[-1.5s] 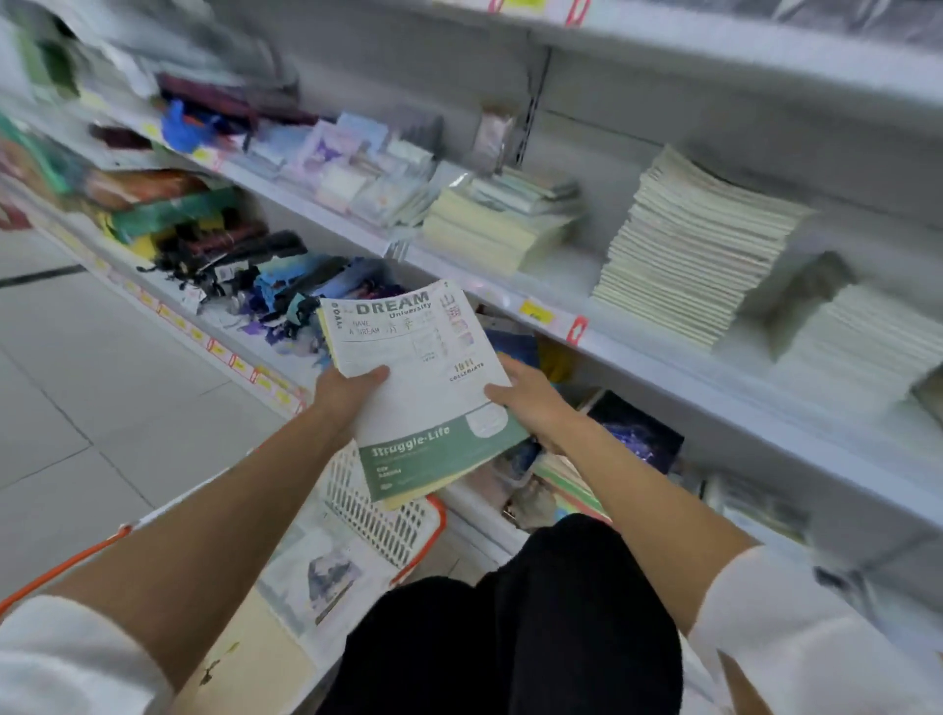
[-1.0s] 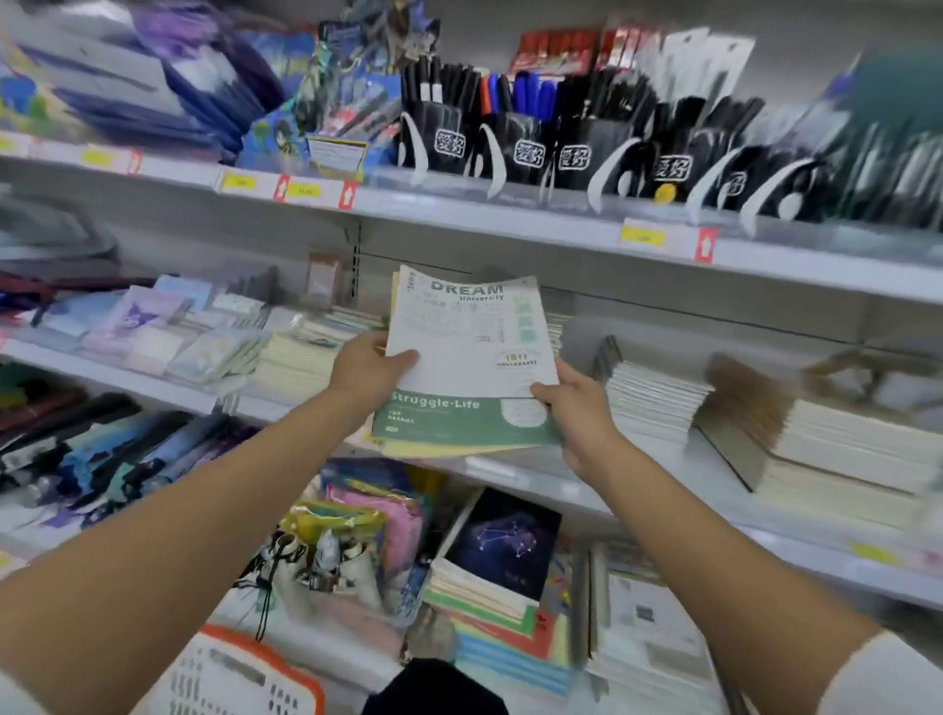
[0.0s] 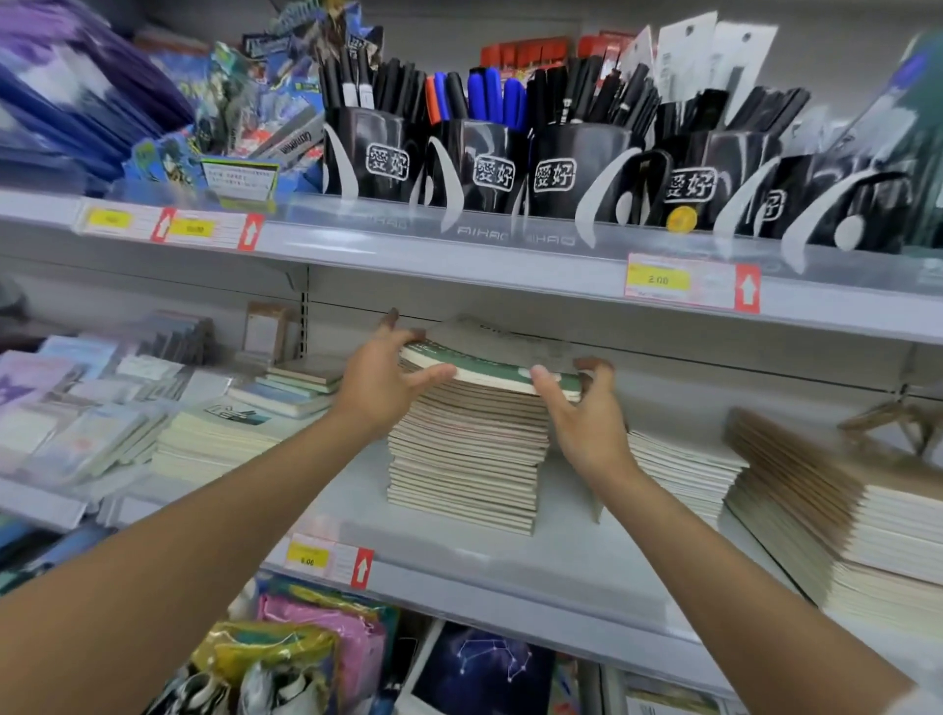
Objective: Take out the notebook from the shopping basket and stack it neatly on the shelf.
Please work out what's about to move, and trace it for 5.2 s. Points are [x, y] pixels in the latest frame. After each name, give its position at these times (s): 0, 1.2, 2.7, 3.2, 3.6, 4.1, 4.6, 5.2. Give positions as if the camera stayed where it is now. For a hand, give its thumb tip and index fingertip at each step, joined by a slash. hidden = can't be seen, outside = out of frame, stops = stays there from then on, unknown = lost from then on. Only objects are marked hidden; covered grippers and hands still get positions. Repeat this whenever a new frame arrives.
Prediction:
left hand: [457, 369]/[428, 335] [386, 408]/[376, 387] outside outside unknown
right hand: [536, 366]/[566, 365] [514, 383]/[578, 380] outside outside outside outside outside outside

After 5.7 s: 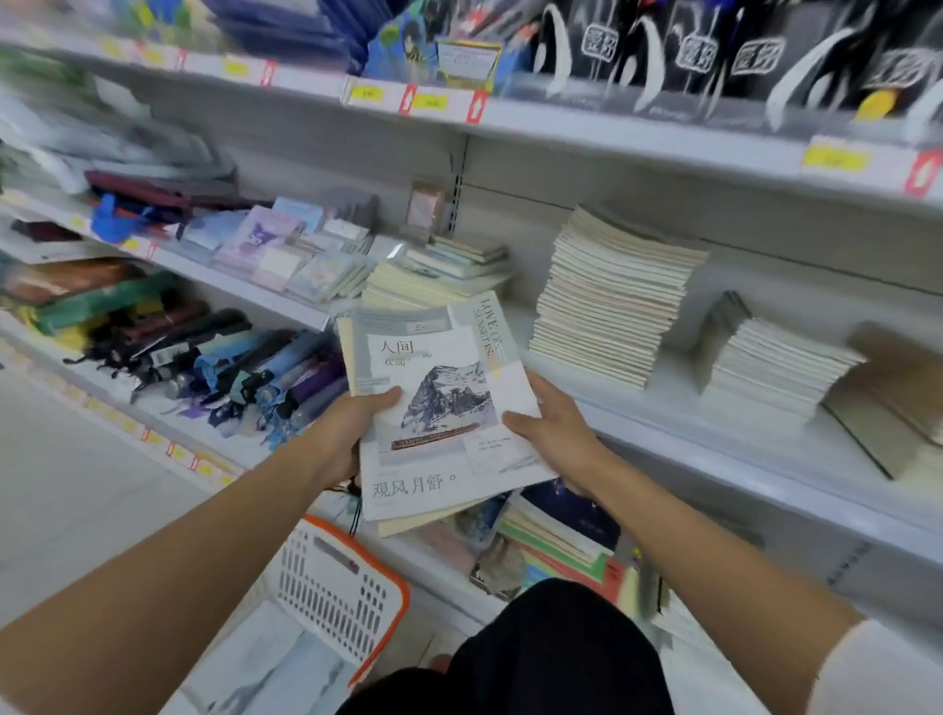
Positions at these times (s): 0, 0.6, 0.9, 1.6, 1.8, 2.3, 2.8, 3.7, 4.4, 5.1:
notebook with mountain cover: [445, 402] [646, 246] [636, 234] [637, 217] [635, 219] [634, 214] hidden hidden hidden hidden
beige notebook with small drawing: [413, 519] [602, 289] [629, 249] [635, 229] [631, 231] hidden hidden hidden hidden hidden
notebook with lake landscape cover: [273, 671] [273, 671] [273, 671] [273, 671] [273, 671] [273, 671] [273, 671] [273, 671] [273, 671] [289, 658]
left hand: [402, 397]/[409, 391] [566, 227]/[573, 238] [597, 220]/[571, 206] [611, 211]/[584, 199] [601, 212]/[579, 198] [555, 246]/[549, 241] [329, 428]/[315, 436] outside outside outside
right hand: [503, 417]/[501, 369] [696, 285]/[703, 259] [705, 231]/[720, 255] [674, 238]/[690, 246] [671, 239]/[693, 240] [637, 252]/[666, 229] [362, 437]/[388, 438] [271, 655]/[262, 659] outside/[285, 709] [304, 699]/[331, 642]

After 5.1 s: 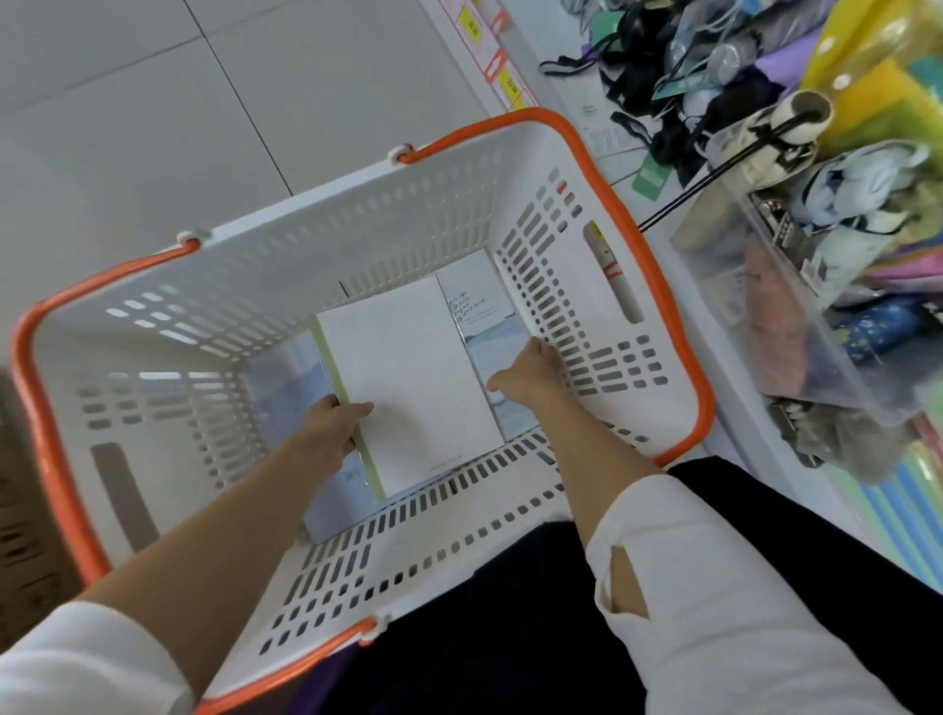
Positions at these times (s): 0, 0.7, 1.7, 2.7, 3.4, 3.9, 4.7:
notebook with lake landscape cover: [494, 339] [493, 342] [417, 395] [623, 305] hidden hidden hidden
white notebook with green spine: [408, 383] [406, 386] [288, 447] hidden hidden hidden hidden
left hand: [371, 411]/[364, 407] [384, 397]/[379, 403] [308, 403]/[340, 423] [551, 261]/[560, 244] unknown
right hand: [497, 386]/[540, 339] [512, 359]/[529, 329] [480, 370]/[472, 345] [752, 368]/[761, 291] unknown

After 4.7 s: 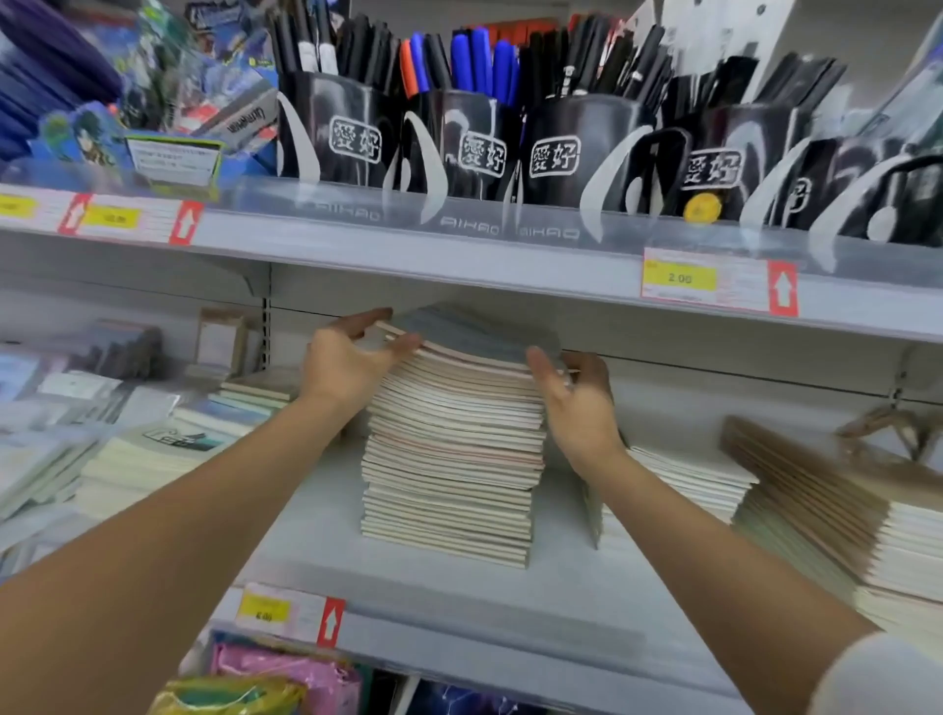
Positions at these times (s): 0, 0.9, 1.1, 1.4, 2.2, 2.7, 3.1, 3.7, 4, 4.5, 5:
notebook with lake landscape cover: [471, 333] [471, 336] [471, 331] [463, 331] [406, 372] hidden hidden hidden hidden hidden hidden
lavender blue notebook: hidden hidden hidden hidden hidden hidden hidden outside outside outside [364, 439]
left hand: [419, 332]/[395, 314] [418, 335]/[395, 307] [419, 334]/[397, 311] [417, 358]/[387, 312] outside unknown
right hand: [532, 351]/[554, 363] [513, 359]/[532, 356] [510, 350]/[527, 349] [508, 360]/[529, 355] outside outside outside outside outside outside [504, 474]/[494, 423]

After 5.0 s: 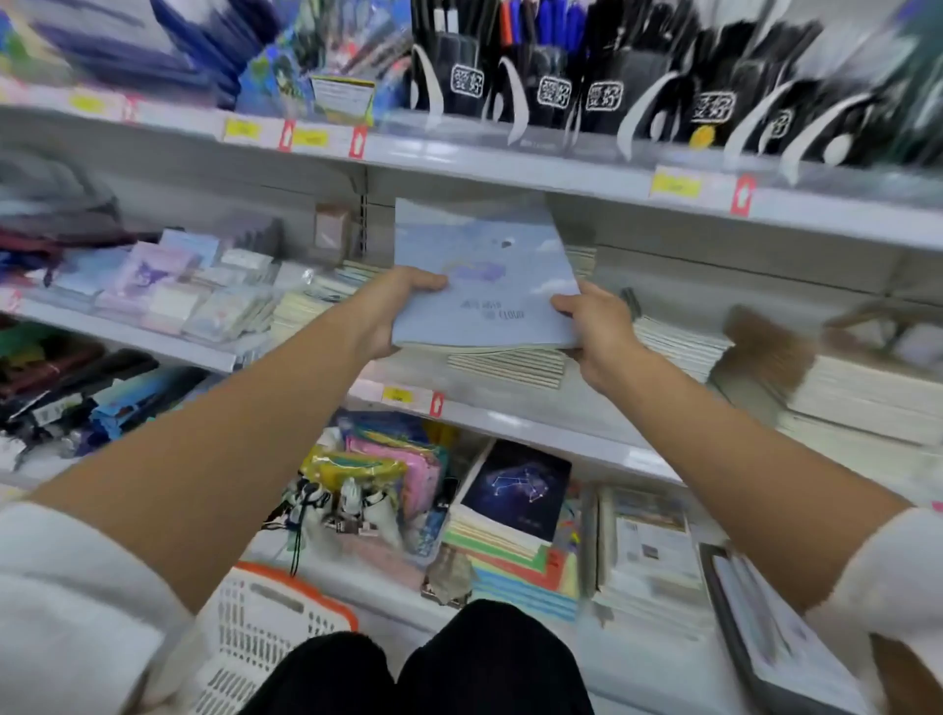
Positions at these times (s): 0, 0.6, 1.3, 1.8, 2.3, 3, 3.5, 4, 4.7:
lavender blue notebook: [483, 276] [538, 225] stops
left hand: [445, 287]/[454, 291] [489, 225]/[481, 213] [486, 218]/[481, 204] [486, 213]/[475, 199] [472, 231]/[478, 242] [492, 325]/[482, 304] [491, 307]/[452, 277] [493, 297]/[478, 280] [493, 292]/[475, 272]
right hand: [552, 307]/[547, 281] [606, 222]/[607, 249] [595, 217]/[596, 249] [595, 214]/[560, 245] [598, 259]/[577, 278] [531, 327]/[561, 296] [528, 328]/[561, 303] [533, 313]/[561, 296] [549, 298]/[572, 284]

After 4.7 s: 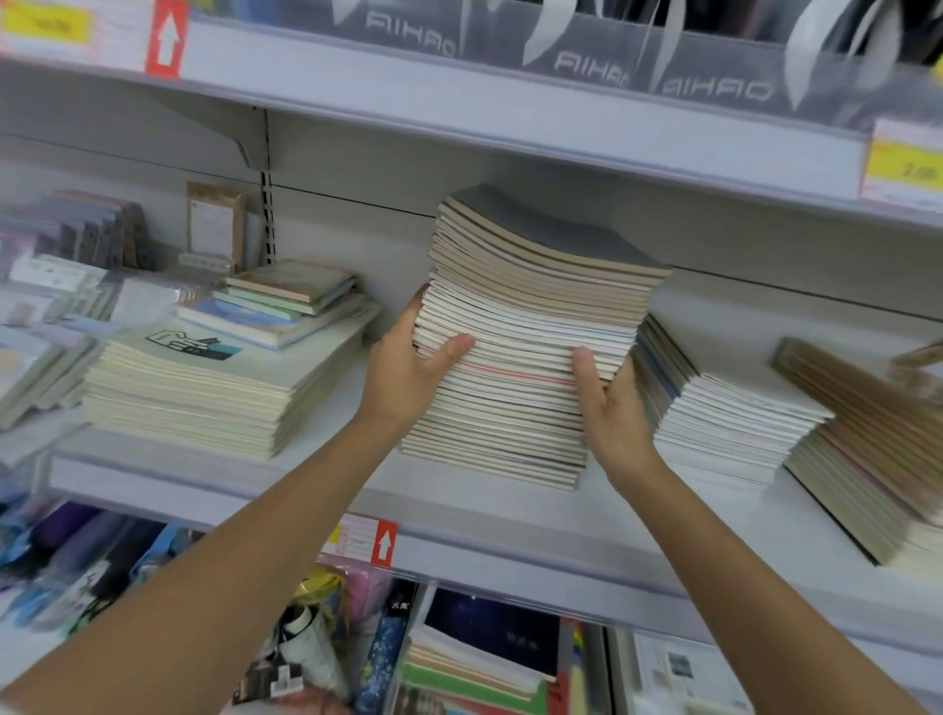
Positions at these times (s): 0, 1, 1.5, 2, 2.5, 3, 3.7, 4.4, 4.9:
stack of small white notebooks: [725, 405] [725, 405] [725, 405] [725, 405] [725, 405] [725, 405] [725, 405] [705, 403] [708, 400]
left hand: [474, 339]/[442, 300] [462, 414]/[503, 367] [474, 438]/[510, 380] [439, 438]/[503, 448] [450, 436]/[518, 403] [459, 460]/[519, 363] [694, 356]/[657, 314] [644, 356]/[672, 381] [646, 371]/[671, 392]
right hand: [571, 352]/[596, 321] [599, 458]/[589, 413] [570, 487]/[556, 410] [592, 493]/[547, 461] [587, 462]/[607, 447] [531, 472]/[553, 417] [872, 380]/[858, 372] [807, 385]/[734, 402] [821, 402]/[752, 419]

